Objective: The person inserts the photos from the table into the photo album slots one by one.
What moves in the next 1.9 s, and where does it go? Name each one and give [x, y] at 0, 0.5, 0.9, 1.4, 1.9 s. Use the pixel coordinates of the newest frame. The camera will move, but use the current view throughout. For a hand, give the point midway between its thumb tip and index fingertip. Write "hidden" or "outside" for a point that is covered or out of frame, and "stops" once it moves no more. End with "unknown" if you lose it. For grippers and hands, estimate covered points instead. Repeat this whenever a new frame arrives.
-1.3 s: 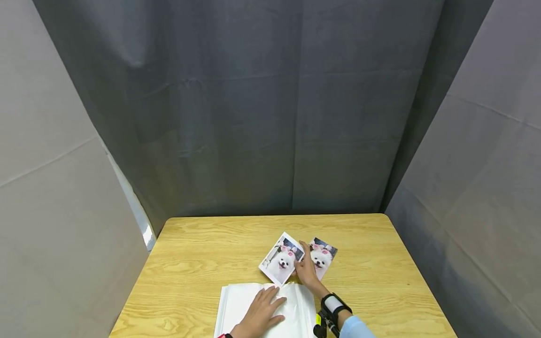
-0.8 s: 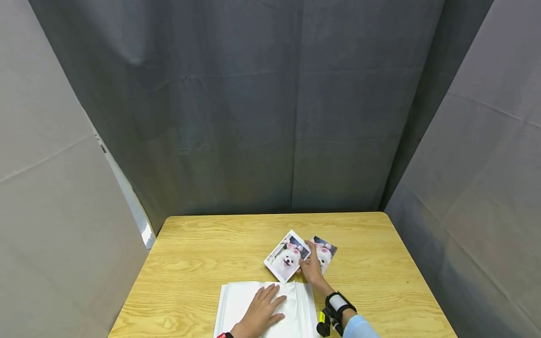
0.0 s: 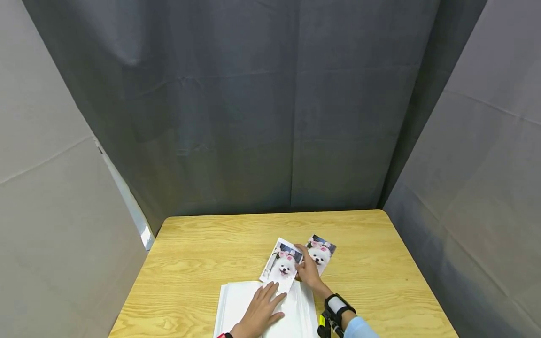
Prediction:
white-bordered puppy photo: hidden [283, 261] [280, 279] [281, 303] [276, 305]

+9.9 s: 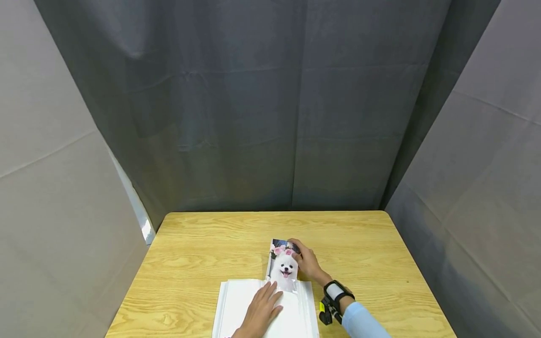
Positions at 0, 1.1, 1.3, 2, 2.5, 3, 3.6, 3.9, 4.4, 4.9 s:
puppy photo with pink bow: hidden [282, 277] [283, 278] [281, 283] [282, 287] [282, 294] [283, 301] [283, 303] [283, 306] [284, 308]

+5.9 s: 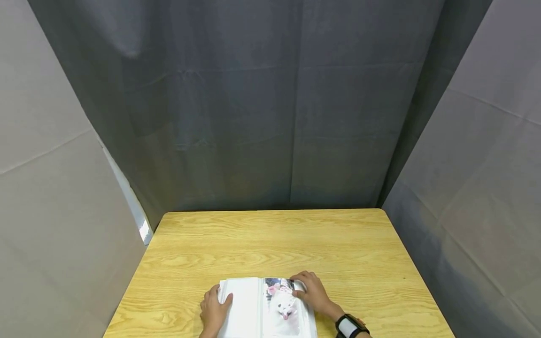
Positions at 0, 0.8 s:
left hand: [227, 288] [233, 272]

